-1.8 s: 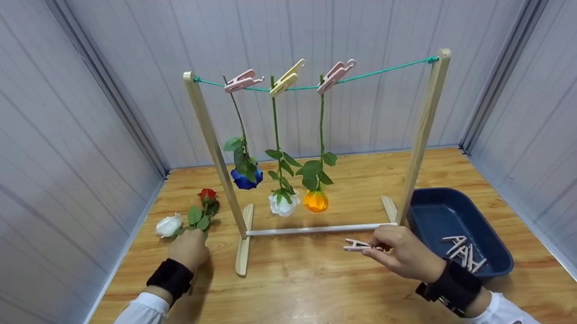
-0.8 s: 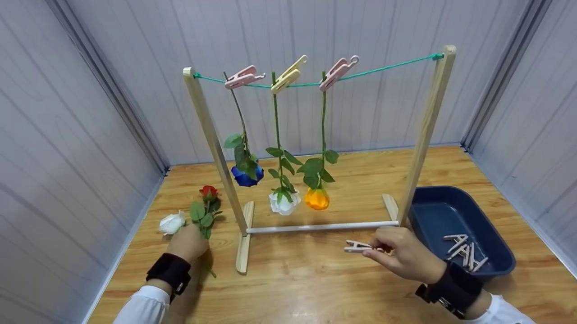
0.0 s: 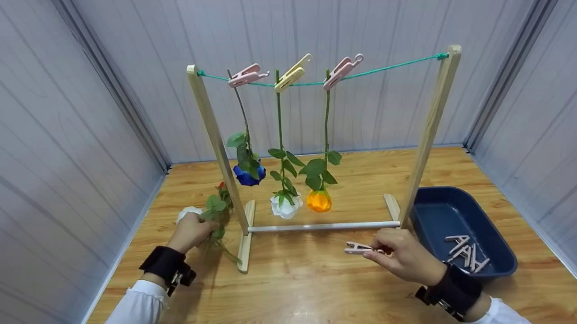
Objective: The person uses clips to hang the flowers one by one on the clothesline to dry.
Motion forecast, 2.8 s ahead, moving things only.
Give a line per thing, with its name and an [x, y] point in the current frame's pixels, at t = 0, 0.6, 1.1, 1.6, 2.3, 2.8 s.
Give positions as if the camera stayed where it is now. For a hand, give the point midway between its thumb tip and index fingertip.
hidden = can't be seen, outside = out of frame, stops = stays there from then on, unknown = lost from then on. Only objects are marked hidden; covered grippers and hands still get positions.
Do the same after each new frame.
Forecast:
red rose: [215, 208] [219, 201] [223, 193] [221, 190] [232, 210] [264, 231]
pale gray clothespin: [362, 248] [363, 250] [364, 250] [364, 249] [368, 238] [377, 218]
left hand: [207, 228] [215, 210] [216, 195] [198, 177] [228, 164] [273, 169]
right hand: [366, 253] [366, 254] [367, 255] [368, 254] [371, 243] [381, 224]

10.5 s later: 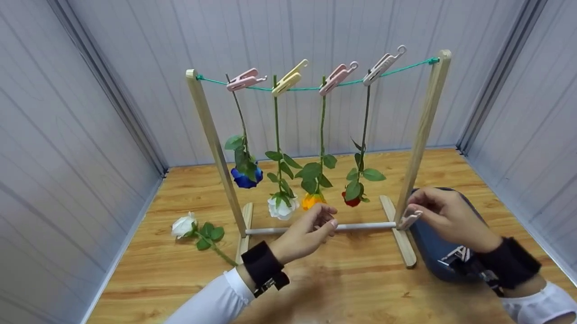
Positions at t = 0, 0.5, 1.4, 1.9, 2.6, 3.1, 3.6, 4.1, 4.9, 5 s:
white rose: [205, 237] [205, 237] [205, 237] [205, 237] [205, 237] [205, 237] [205, 237] [203, 232] [210, 237] [218, 236]
pale pink clothespin: [410, 219] [377, 228] [354, 231] [351, 246] [344, 251] [355, 244] [363, 240] [366, 238] [371, 230] [376, 224]
left hand: [335, 217] [353, 227] [346, 237] [339, 247] [334, 252] [282, 248] [229, 253] [228, 255] [260, 233] [271, 229]
right hand: [405, 207] [376, 214] [363, 214] [344, 245] [347, 254] [358, 249] [365, 245] [367, 244] [373, 234] [377, 228]

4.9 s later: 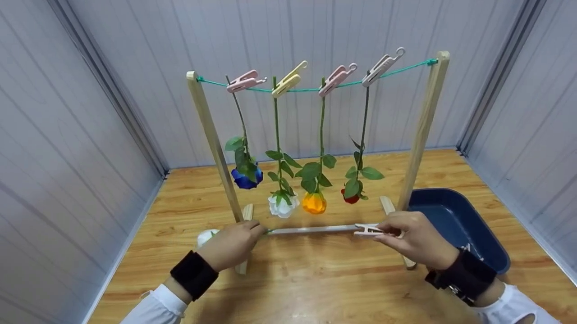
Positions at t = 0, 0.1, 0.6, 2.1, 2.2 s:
white rose: [211, 237] [218, 236] [302, 238] [379, 174] [383, 170]
pale pink clothespin: [371, 230] [375, 224] [385, 198] [425, 85] [427, 78]
left hand: [260, 234] [271, 229] [315, 205] [390, 114] [394, 109]
right hand: [372, 235] [377, 228] [390, 204] [435, 89] [438, 82]

